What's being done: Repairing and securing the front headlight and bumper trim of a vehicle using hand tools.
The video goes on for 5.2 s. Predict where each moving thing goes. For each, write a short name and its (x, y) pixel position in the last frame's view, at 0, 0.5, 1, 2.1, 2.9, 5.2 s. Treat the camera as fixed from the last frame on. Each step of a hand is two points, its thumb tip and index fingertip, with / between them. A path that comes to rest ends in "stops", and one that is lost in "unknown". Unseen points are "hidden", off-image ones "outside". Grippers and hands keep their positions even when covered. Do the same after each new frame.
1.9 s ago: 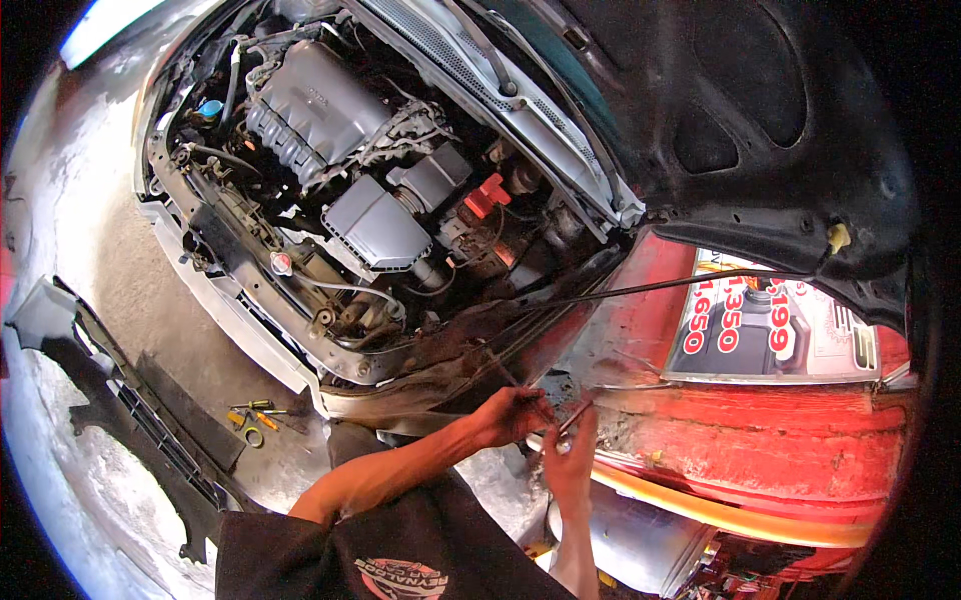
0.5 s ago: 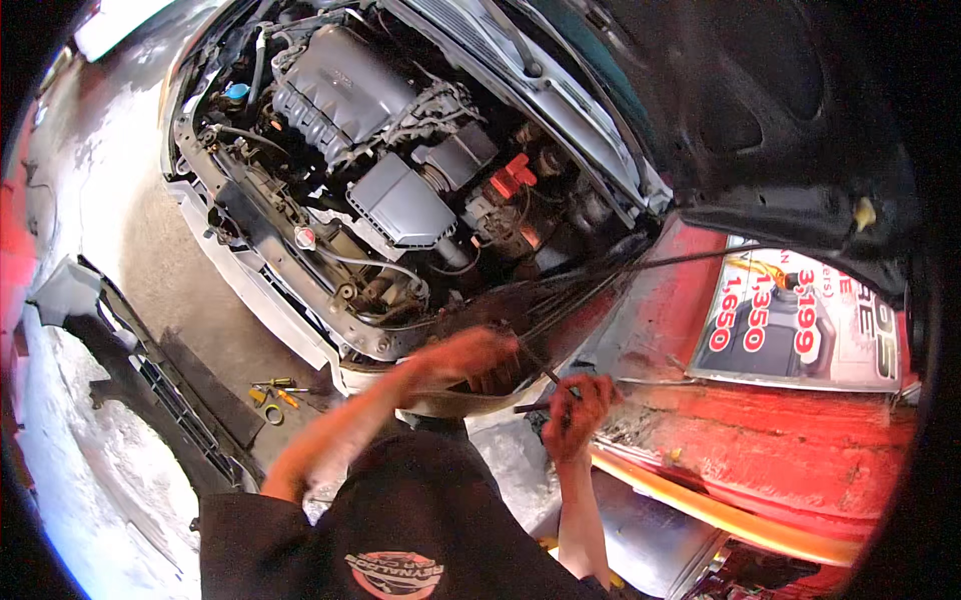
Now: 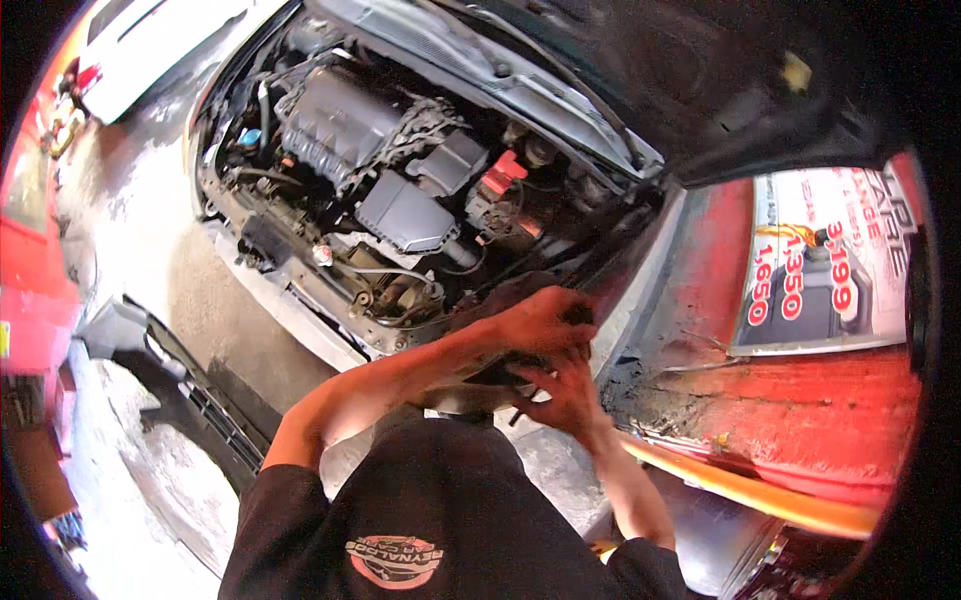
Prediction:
metal T-handle socket wrench: (529, 390) (519, 345) (485, 349) (518, 338) (479, 309) (458, 335)
left hand: (590, 334)/(589, 327) (485, 309)/(479, 304) (509, 366)/(509, 359) (504, 296)/(509, 283) (492, 348)/(486, 345) (436, 346)/(454, 329)
right hand: (520, 393)/(526, 374) (555, 366)/(550, 358) (436, 325)/(439, 318) (510, 373)/(523, 374) (440, 282)/(451, 266) (462, 366)/(488, 341)

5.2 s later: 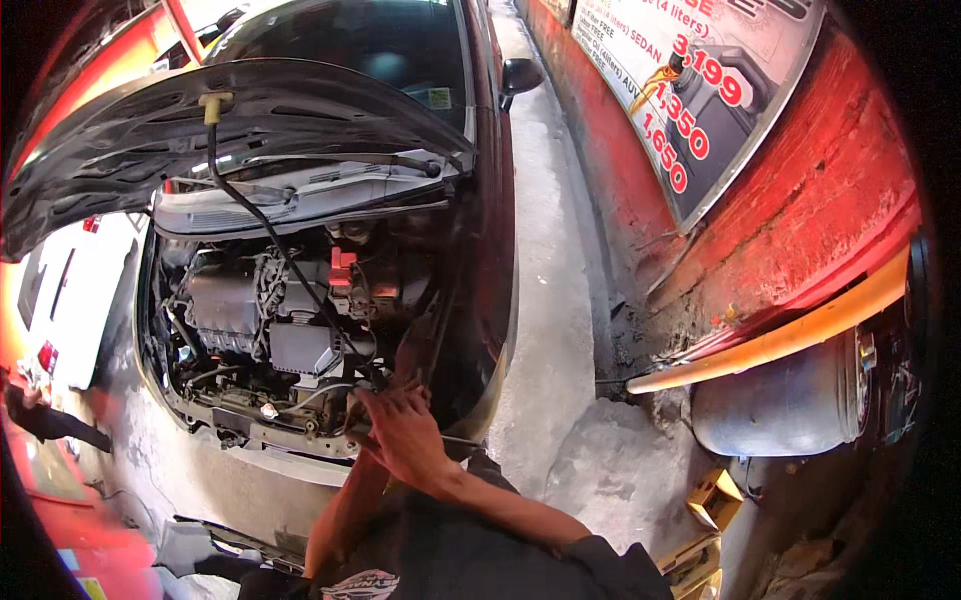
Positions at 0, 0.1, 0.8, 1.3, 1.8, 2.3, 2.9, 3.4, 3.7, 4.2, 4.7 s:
metal T-handle socket wrench: (375, 415) (374, 415) hidden hidden hidden hidden (403, 380) (385, 378) (382, 400) (366, 388) (364, 379)
left hand: (386, 431)/(388, 409) (389, 433)/(387, 411) (412, 353)/(421, 339) (379, 371)/(378, 365) (466, 423)/(477, 416) (404, 441)/(410, 430) (374, 384)/(375, 377) (410, 406)/(395, 420) (377, 406)/(376, 388) (372, 388)/(355, 393) (359, 405)/(362, 383)
right hand: (364, 441)/(372, 412) (364, 438)/(374, 408) (402, 429)/(392, 397) (457, 354)/(457, 337) (387, 390)/(379, 371) (402, 446)/(391, 437) (454, 354)/(451, 357) (395, 368)/(383, 374) (379, 407)/(377, 390) (372, 394)/(370, 381) (372, 392)/(370, 381)

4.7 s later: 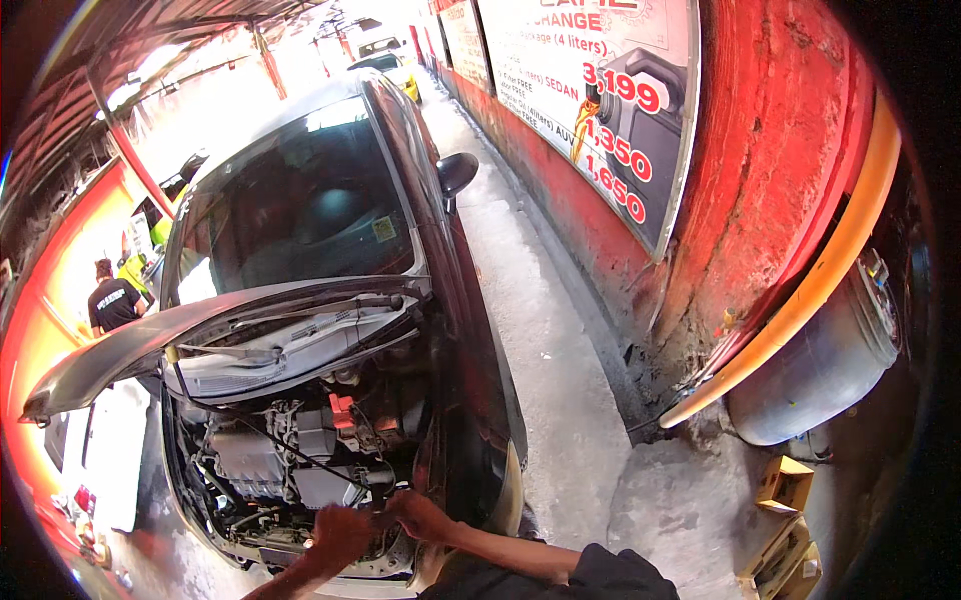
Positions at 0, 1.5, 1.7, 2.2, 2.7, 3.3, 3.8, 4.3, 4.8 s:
metal T-handle socket wrench: (381, 510) (390, 506) (395, 507) (387, 512) (387, 532) (344, 595) (306, 588) (337, 566) (337, 565)
left hand: (380, 534)/(378, 515) (378, 515)/(394, 494) (383, 525)/(366, 518) (385, 508)/(370, 488) (396, 542)/(394, 528) outside outside (347, 584)/(343, 578) (362, 577)/(365, 574)
right hand: (394, 518)/(389, 509) (403, 511)/(398, 505) (408, 502)/(399, 492) (410, 515)/(402, 505) (416, 529)/(399, 521) (418, 525)/(403, 520) (451, 484)/(453, 471) (451, 482)/(451, 477) (431, 445)/(432, 439)

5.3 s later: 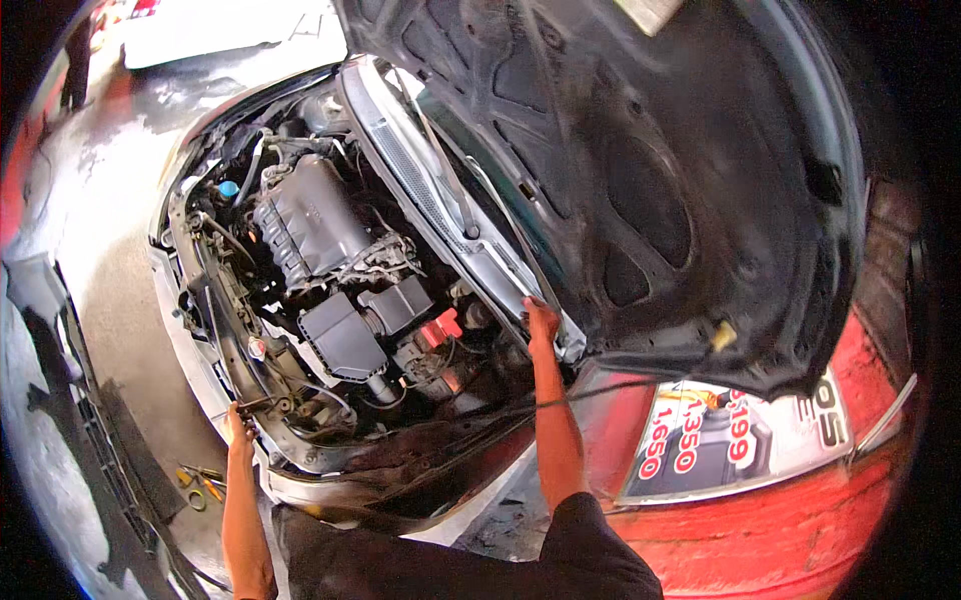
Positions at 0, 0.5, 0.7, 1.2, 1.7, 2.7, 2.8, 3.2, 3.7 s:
metal T-handle socket wrench: (225, 367) (238, 342) (222, 366) stops
left hand: (232, 402)/(240, 412) (229, 419)/(236, 426) (233, 412)/(232, 414) (231, 415)/(237, 427) (275, 470)/(273, 474) (270, 475)/(271, 478) (265, 476)/(274, 479) (236, 467)/(240, 475) (249, 393)/(231, 394)
right hand: (527, 301)/(526, 300) (525, 277)/(530, 279) (531, 276)/(538, 277) (533, 348)/(538, 342) (482, 535)/(483, 534) (410, 565)/(405, 567) (407, 566)/(402, 567) (377, 563)/(373, 561) (363, 573)/(362, 571)

